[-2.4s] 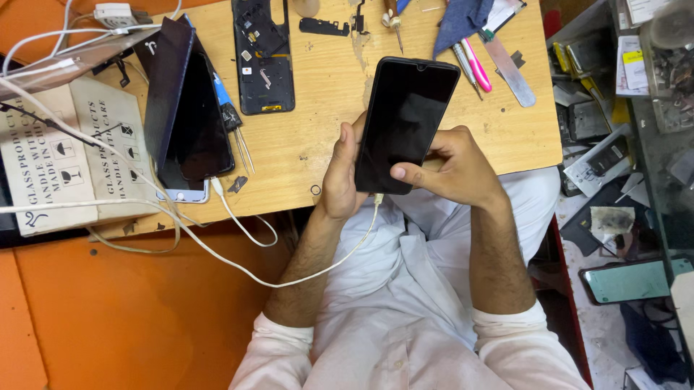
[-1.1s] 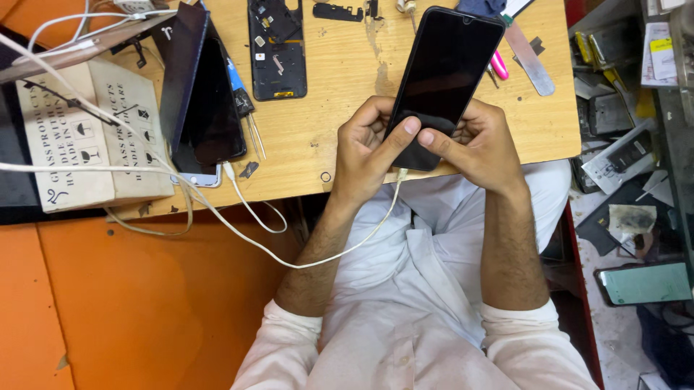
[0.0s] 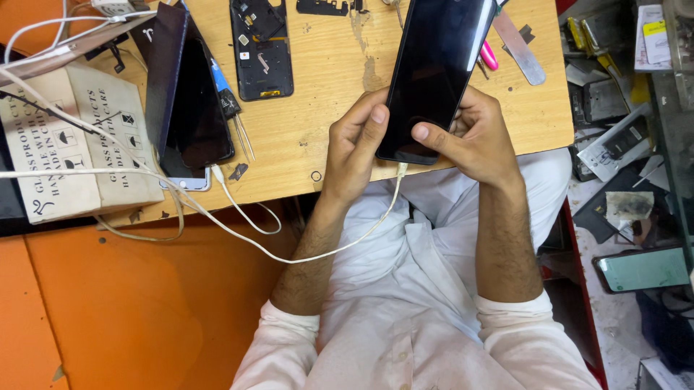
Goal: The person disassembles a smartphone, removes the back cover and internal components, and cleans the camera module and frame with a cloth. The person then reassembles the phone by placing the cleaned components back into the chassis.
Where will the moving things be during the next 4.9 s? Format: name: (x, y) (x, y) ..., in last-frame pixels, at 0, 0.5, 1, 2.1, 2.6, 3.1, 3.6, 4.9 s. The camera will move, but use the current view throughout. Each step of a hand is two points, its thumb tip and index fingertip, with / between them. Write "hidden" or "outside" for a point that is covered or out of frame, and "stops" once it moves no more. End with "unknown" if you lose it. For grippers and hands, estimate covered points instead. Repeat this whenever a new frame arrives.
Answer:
black smartphone with open back: (434, 74) (438, 71) (458, 91) (469, 101) (453, 108) (450, 107) (475, 175) hidden
left hand: (381, 109)/(403, 90) (386, 110)/(402, 87) (404, 166)/(430, 111) (469, 90)/(468, 69) (448, 93)/(442, 74) (447, 123)/(461, 94) (350, 134)/(334, 109) (336, 125)/(332, 116)
right hand: (416, 129)/(417, 102) (421, 125)/(422, 97) (456, 114)/(427, 84) (516, 91)/(425, 92) (495, 87)/(420, 95) (495, 98)/(437, 85) (517, 169)/(403, 204) (494, 351)/(380, 351)

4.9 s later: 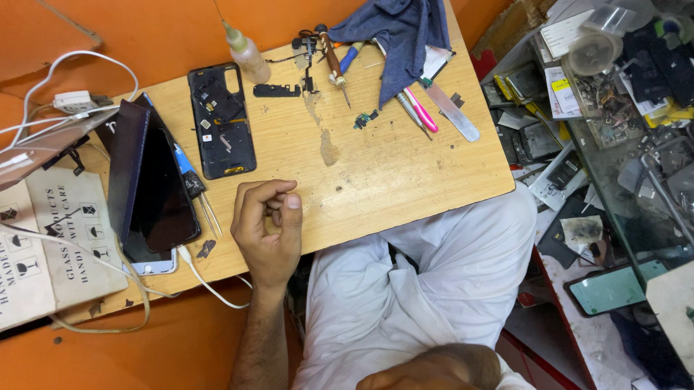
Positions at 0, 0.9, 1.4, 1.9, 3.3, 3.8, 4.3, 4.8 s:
black smartphone with open back: hidden hidden (384, 177) (373, 165) (368, 165) (365, 167) (398, 118) (384, 125)
white charging cable: (275, 358) (275, 358) (275, 358) (275, 358) (275, 358) (275, 358) (275, 358) (291, 292)

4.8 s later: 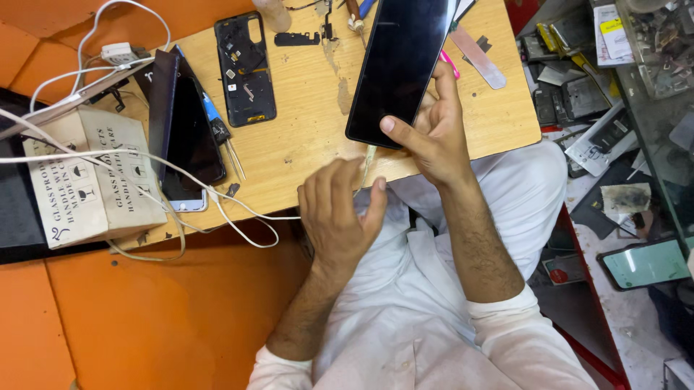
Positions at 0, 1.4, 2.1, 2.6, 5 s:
black smartphone with open back: (399, 65) (444, 57) (442, 60) (444, 58) (399, 131)
white charging cable: (271, 218) (283, 218) (277, 225) (278, 221) (264, 237)
left hand: (381, 184)/(363, 167) (391, 139)/(379, 123) (393, 138)/(381, 128) (395, 136)/(386, 120) (390, 152)/(365, 124)
right hand: (383, 120)/(413, 62) (402, 105)/(443, 66) (400, 105)/(444, 67) (404, 103)/(447, 63) outside

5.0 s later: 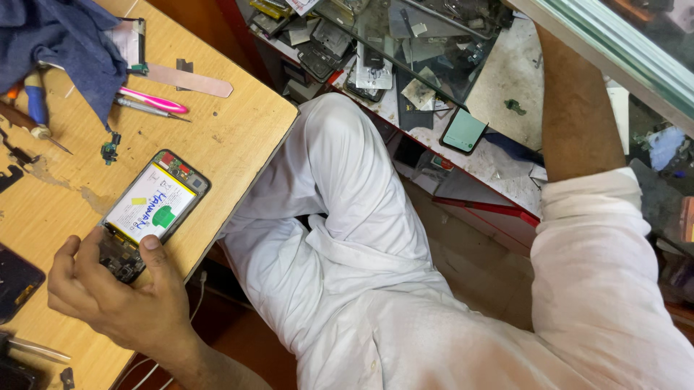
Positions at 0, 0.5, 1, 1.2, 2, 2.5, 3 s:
black smartphone with open back: (147, 214) (146, 214) (151, 215) (149, 215) (148, 212) (136, 222) (148, 239)
grey phone mid-frame with orange flex cable: hidden hidden hidden hidden (500, 22) (259, 80) (86, 199)
left hand: (153, 240)/(106, 238) (150, 240)/(102, 239) (152, 237)/(107, 239) (149, 238)/(103, 239) (163, 233)/(98, 229) (166, 242)/(91, 235) (178, 254)/(107, 242)
right hand: (474, 14)/(480, 5) (471, 18)/(477, 15) (546, 41)/(546, 45) (563, 47)/(558, 54) (521, 6)/(510, 19) (307, 91)/(310, 98) (157, 186)/(147, 184)

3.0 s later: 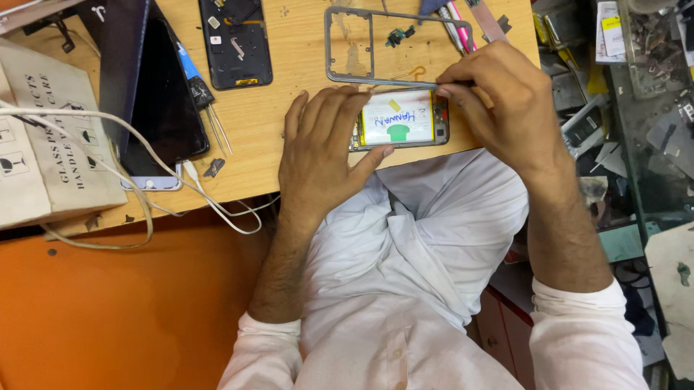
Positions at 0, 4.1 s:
black smartphone with open back: (388, 118) (366, 109)
grey phone mid-frame with orange flex cable: (399, 49) (338, 44)
left hand: (390, 148)/(365, 92) (353, 102)/(326, 77)

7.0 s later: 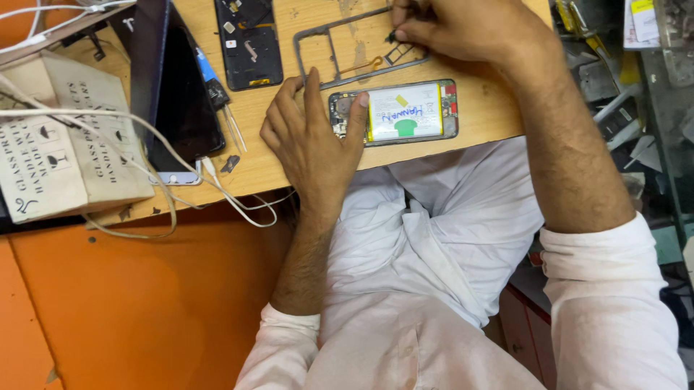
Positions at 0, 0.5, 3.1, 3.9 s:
small green circuit board: (395, 36) hidden outside hidden
black plastic speaker module: hidden hidden outside (406, 38)
left hand: (365, 99)/(312, 72) (375, 106)/(335, 68) (391, 96)/(347, 67) (376, 107)/(349, 81)
right hand: (397, 30)/(401, 24) (504, 19)/(518, 31) outside (436, 38)/(437, 36)

